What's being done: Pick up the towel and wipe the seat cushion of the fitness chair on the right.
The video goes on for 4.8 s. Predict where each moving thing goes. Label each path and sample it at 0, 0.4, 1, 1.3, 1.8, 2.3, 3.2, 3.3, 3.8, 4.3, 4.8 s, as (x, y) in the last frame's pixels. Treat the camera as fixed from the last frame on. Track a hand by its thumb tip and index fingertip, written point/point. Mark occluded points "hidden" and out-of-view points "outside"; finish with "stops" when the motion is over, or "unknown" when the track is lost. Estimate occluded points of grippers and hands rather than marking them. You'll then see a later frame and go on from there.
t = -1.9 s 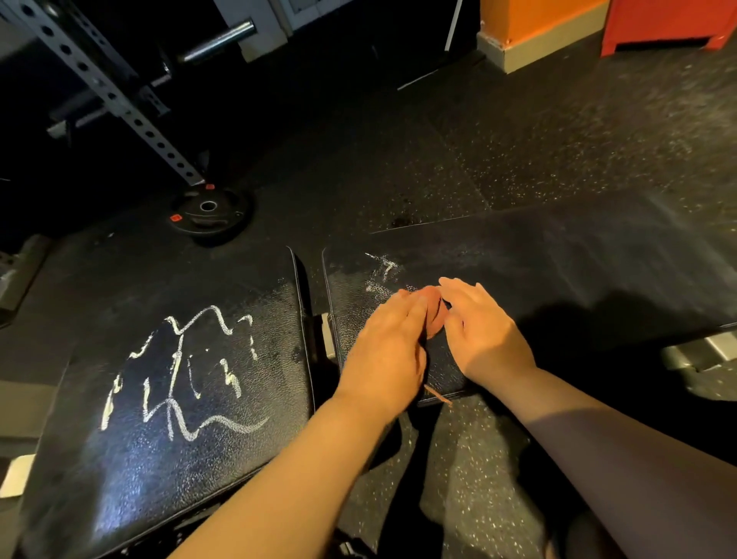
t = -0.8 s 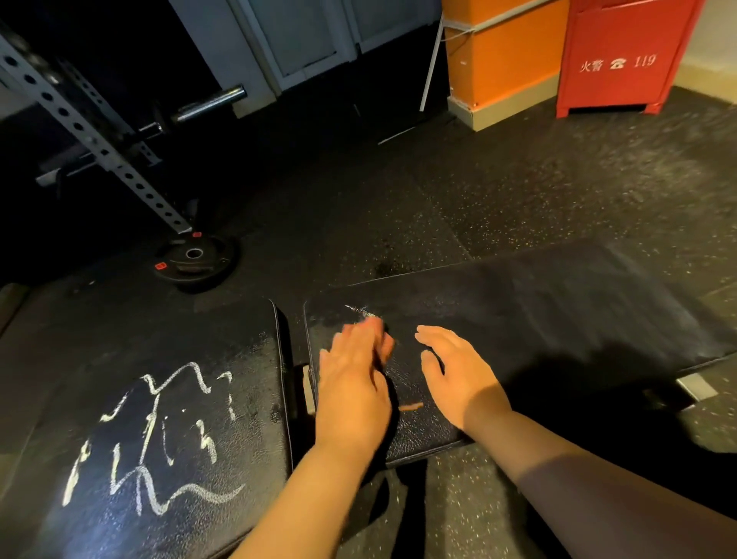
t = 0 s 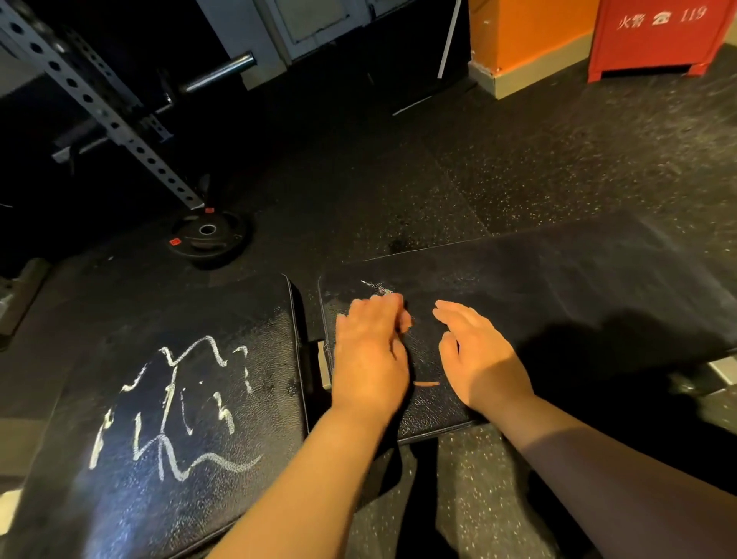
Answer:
small orange-pink towel: (400, 313) (397, 312) (388, 312) (404, 322) (379, 308) (415, 320) (377, 309) (414, 315) (410, 319) (412, 310) (405, 317)
left hand: (381, 345)/(405, 326) (389, 347)/(402, 320) (370, 336)/(389, 316) (387, 350)/(407, 325) (372, 335)/(382, 314) (396, 349)/(421, 329) (372, 335)/(383, 306) (417, 343)/(422, 320) (399, 351)/(412, 316) (410, 335)/(416, 302) (395, 350)/(409, 321)

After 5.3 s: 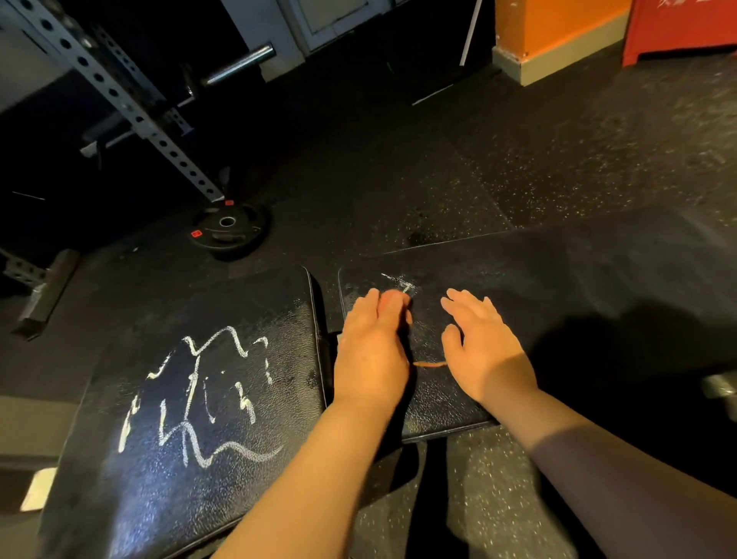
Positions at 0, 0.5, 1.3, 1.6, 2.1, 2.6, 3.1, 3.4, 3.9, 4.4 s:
small orange-pink towel: (396, 305) (410, 306) (428, 313) (414, 307) (448, 342) (434, 371) (430, 351) (495, 324) (504, 301) (489, 289)
left hand: (387, 335)/(402, 304) (404, 333)/(418, 306) (410, 344)/(435, 328) (402, 339)/(426, 320) (428, 397)/(453, 349) (401, 418)/(409, 359) (405, 406)/(427, 371) (408, 412)/(418, 367) (407, 416)/(426, 377) (390, 395)/(397, 355)
right hand: (453, 324)/(443, 295) (457, 325)/(445, 295) (460, 325)/(450, 294) (462, 324)/(449, 296) (475, 334)/(454, 304) (474, 356)/(458, 321) (417, 386)/(406, 342) (508, 360)/(491, 327) (513, 334)/(495, 313) (491, 318)/(487, 285)

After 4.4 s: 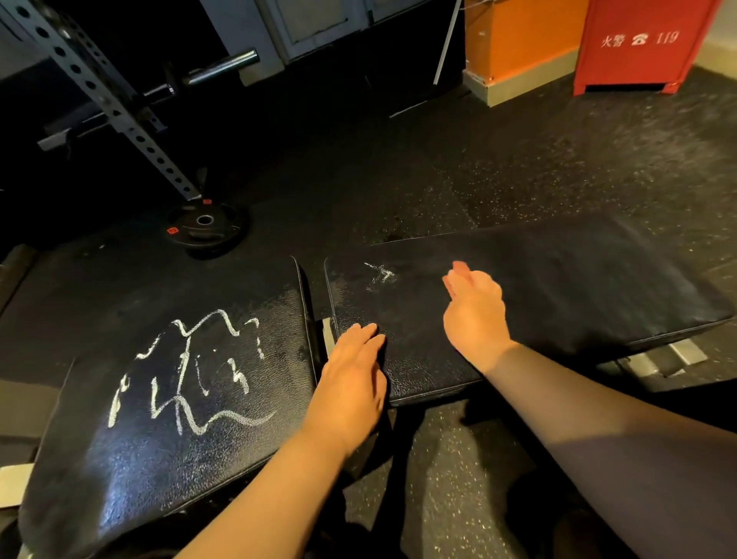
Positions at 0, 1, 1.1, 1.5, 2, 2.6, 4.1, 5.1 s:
small orange-pink towel: (458, 277) (464, 316) (427, 331) (427, 318) (388, 289) (380, 274) (373, 284) (367, 286)
left hand: (373, 364)/(379, 331) (375, 354)/(377, 319) (377, 352)/(377, 317) (379, 355)/(379, 317) (370, 339)/(364, 310) (368, 324)/(358, 295) (374, 328)/(361, 299) (373, 327)/(359, 299)
right hand: (460, 301)/(457, 274) (454, 337)/(442, 327) (444, 365)/(414, 332) (437, 352)/(412, 315) (405, 307)/(378, 288) (389, 286)/(373, 275) (386, 282)/(368, 273) (387, 288)/(359, 275)

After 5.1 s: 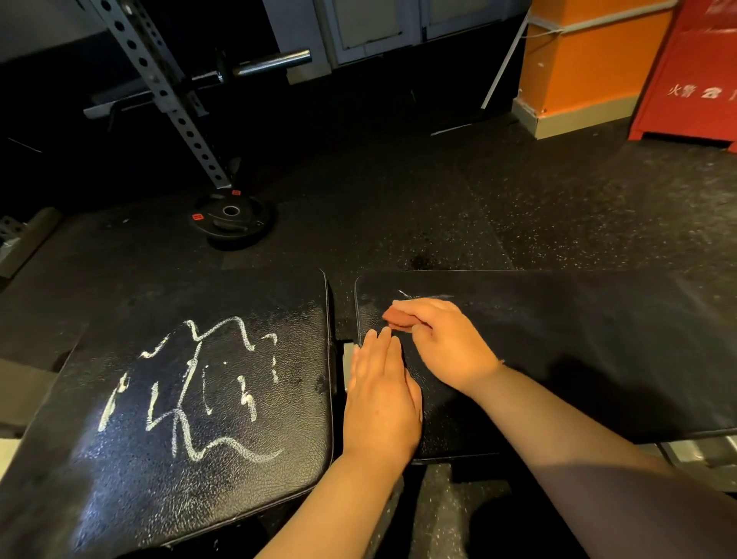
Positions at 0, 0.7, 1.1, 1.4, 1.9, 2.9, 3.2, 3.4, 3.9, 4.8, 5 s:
small orange-pink towel: (400, 317) (412, 322) (431, 334) (450, 342) (426, 320) (450, 326) (447, 318) (418, 295) (451, 314) (452, 310) (448, 329)
left hand: (402, 367)/(391, 331) (398, 361)/(393, 329) (439, 352)/(419, 308) (433, 365)/(455, 330) (416, 335)/(417, 317) (432, 343)/(447, 315) (429, 337)/(448, 312) (399, 315)/(406, 291) (437, 330)/(453, 313) (443, 331)/(455, 301) (453, 327)/(459, 297)
right hand: (422, 323)/(393, 304) (423, 317)/(427, 300) (456, 331)/(441, 317) (479, 339)/(467, 310) (470, 338)/(465, 305) (472, 334)/(455, 310) (470, 334)/(460, 300) (468, 331)/(461, 300) (472, 333)/(451, 308) (475, 332)/(461, 303) (457, 318)/(440, 298)

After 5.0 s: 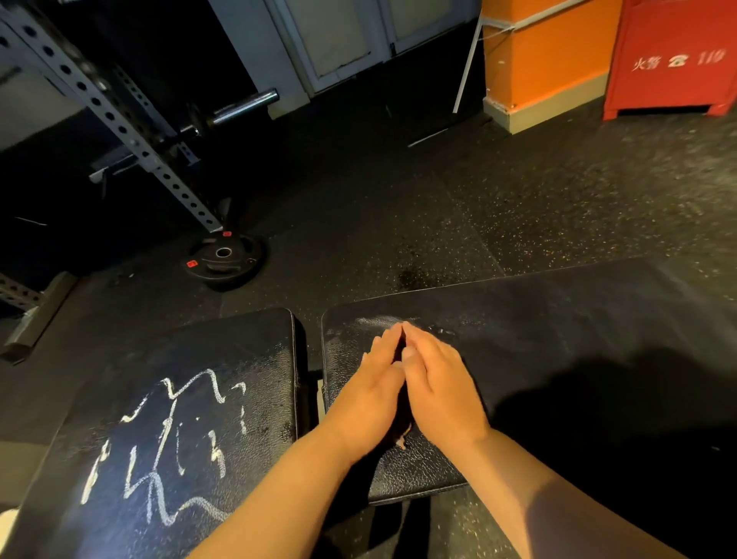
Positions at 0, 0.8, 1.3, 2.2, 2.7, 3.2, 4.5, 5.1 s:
small orange-pink towel: (404, 357) (440, 326) (406, 340) (410, 326) (382, 352) (416, 356) (426, 365) (420, 377)
left hand: (407, 357)/(413, 323) (380, 394)/(374, 351) (379, 399)/(371, 357) (379, 399)/(370, 357) (373, 402)/(357, 353) (374, 399)/(355, 352) (357, 384)/(349, 342) (358, 382)/(345, 342)
right hand: (409, 347)/(398, 325) (436, 330)/(425, 325) (422, 359)/(393, 349) (425, 338)/(404, 330) (406, 353)/(367, 341) (409, 362)/(394, 359) (428, 328)/(409, 334) (406, 335)/(376, 338)

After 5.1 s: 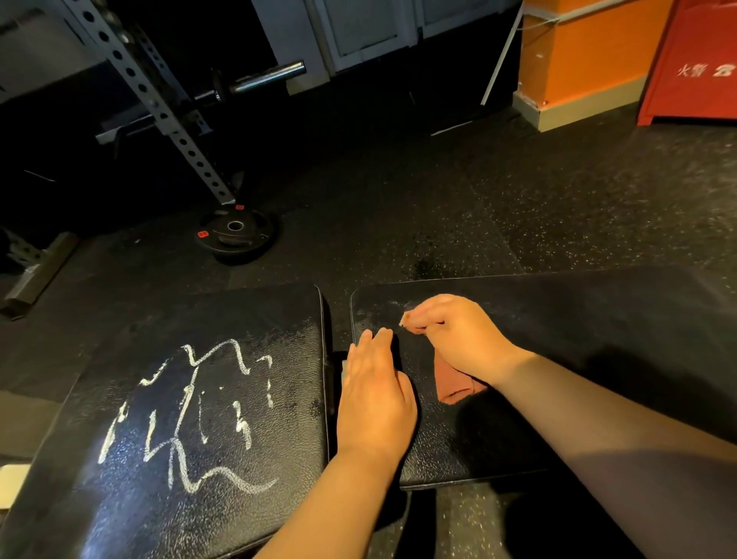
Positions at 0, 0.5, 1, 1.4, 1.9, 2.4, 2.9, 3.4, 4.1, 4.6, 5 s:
small orange-pink towel: (453, 367) (448, 363) (451, 359) (450, 351) (411, 331) (481, 314) (444, 343) (464, 401) (498, 401) (418, 391) (419, 377)
left hand: (391, 365)/(380, 323) (392, 363)/(383, 323) (391, 364)/(384, 322) (393, 363)/(383, 322) (405, 381)/(396, 335) (407, 377)/(394, 337) (405, 377)/(395, 338) (418, 395)/(404, 352) (402, 488)/(390, 415) (433, 519)/(421, 465) (408, 498)/(394, 442)
right hand: (441, 323)/(410, 323) (423, 314)/(405, 316) (432, 308)/(412, 308) (444, 323)/(420, 305) (435, 364)/(403, 330) (480, 375)/(474, 307) (465, 377)/(433, 334) (467, 422)/(437, 368) (477, 455)/(505, 372) (411, 443)/(391, 396) (421, 423)/(410, 364)

